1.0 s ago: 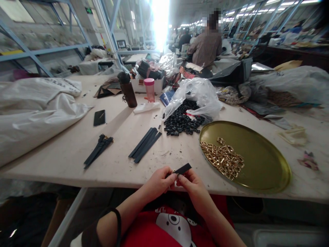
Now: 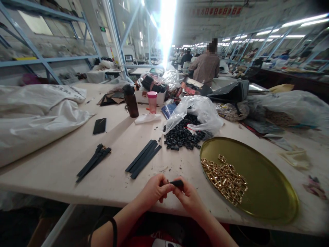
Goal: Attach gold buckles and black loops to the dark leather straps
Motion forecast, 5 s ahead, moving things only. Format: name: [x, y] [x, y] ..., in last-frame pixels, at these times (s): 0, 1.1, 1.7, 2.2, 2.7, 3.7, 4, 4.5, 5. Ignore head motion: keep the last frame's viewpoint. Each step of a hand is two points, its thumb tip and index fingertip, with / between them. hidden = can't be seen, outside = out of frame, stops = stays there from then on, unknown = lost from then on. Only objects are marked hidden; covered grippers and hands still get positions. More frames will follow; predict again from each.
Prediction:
dark leather strap with gold buckle: [176, 184] [169, 172] [171, 179] [172, 183] [173, 192] [173, 196] [173, 199] [173, 192] [173, 194]
left hand: [173, 186]/[168, 186] [167, 173]/[165, 178] [169, 181]/[168, 185] [171, 189]/[172, 181] [174, 192]/[169, 187] [174, 202]/[178, 196] [174, 204]/[177, 196] [174, 195]/[175, 186] [172, 195]/[174, 191]
right hand: [173, 187]/[173, 188] [174, 168]/[172, 170] [176, 177]/[173, 173] [174, 184]/[172, 182] [178, 191]/[173, 191] [176, 191]/[176, 193] [176, 192]/[177, 196] [175, 187]/[176, 189] [175, 190]/[176, 193]

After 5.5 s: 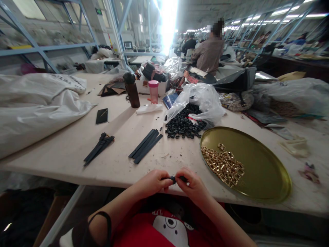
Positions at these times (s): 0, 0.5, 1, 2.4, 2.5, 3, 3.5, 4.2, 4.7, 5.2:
dark leather strap with gold buckle: [174, 179] [173, 178] [172, 174] [158, 152] stops
dark leather strap: hidden hidden hidden [155, 152] [154, 153] [158, 154] [168, 163] [171, 154] [172, 156] [167, 159]
gold buckle: hidden hidden hidden hidden hidden hidden hidden [202, 146] [183, 154] [177, 158]
small black loop: hidden hidden hidden hidden [175, 135] [174, 143] [171, 161] hidden hidden hidden
left hand: [172, 181]/[168, 190] [171, 180]/[167, 188] [173, 177]/[170, 187] [158, 141]/[161, 140] [158, 142]/[161, 140] [162, 152]/[166, 154] [169, 164]/[171, 169] [172, 153]/[171, 161] [181, 157]/[179, 158] [176, 160]/[174, 162]
right hand: [177, 180]/[176, 181] [176, 180]/[175, 181] [176, 176]/[173, 174] [171, 147]/[170, 146] [177, 139]/[174, 138] [175, 143]/[173, 139] [173, 161]/[172, 156] [205, 147]/[205, 147] [185, 152]/[184, 154] [177, 161]/[176, 160]

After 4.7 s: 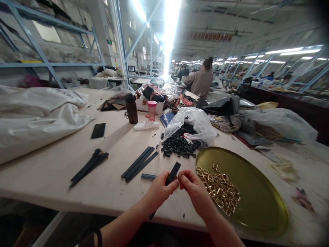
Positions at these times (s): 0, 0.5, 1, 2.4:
dark leather strap: [169, 179] [164, 182] [165, 182] [178, 189]
gold buckle: [179, 177] [174, 182] [173, 183] [173, 189]
left hand: [178, 181]/[175, 181] [173, 184]/[170, 186] [170, 184]/[169, 188] [175, 195]/[174, 204]
right hand: [181, 175]/[180, 177] [174, 185]/[172, 183] [177, 183]/[175, 183] [178, 190]/[176, 193]

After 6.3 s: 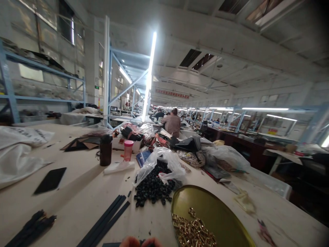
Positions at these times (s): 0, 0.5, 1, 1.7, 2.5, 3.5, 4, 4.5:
dark leather strap: hidden hidden outside outside outside [117, 238] stops
dark leather strap: [112, 223] [112, 223] [112, 223] [112, 223] [112, 223] [111, 220] outside [126, 236]

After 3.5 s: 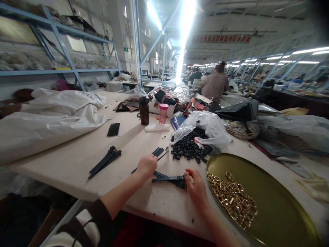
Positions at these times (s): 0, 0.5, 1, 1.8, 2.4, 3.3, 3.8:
dark leather strap: [156, 160] [181, 201] [172, 174] [168, 177] [182, 183] [178, 169] [182, 171]
small black loop: hidden hidden hidden [185, 162] [184, 184] hidden hidden
small black loop: hidden hidden hidden hidden hidden [198, 157] [192, 163]
left hand: [158, 163]/[158, 165] [176, 206]/[178, 206] [166, 163]/[164, 165] [176, 174]/[180, 174] [181, 191]/[183, 195] [180, 174]/[179, 181] [182, 176]/[181, 183]
right hand: [186, 173]/[185, 170] [194, 171]/[195, 175] [186, 199]/[191, 205] [186, 162]/[186, 162] [187, 185]/[185, 179] [198, 161]/[197, 161] [193, 166]/[192, 162]

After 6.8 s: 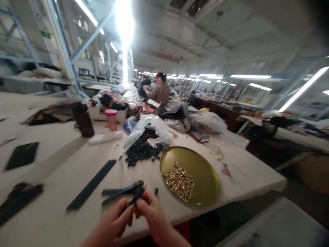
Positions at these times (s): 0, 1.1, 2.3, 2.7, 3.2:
dark leather strap: [134, 200] [133, 205] [126, 204] [127, 209] [131, 210]
small black loop: [156, 191] [156, 191] [139, 192] [139, 197] [140, 203]
left hand: [138, 206]/[135, 217] [133, 208]/[126, 218] [130, 203]/[132, 208] [130, 207]/[133, 208] [132, 210]/[132, 219]
right hand: [136, 202]/[137, 206] [130, 210]/[134, 211] [137, 192]/[141, 197] [140, 193]/[136, 196] [138, 202]/[140, 204]

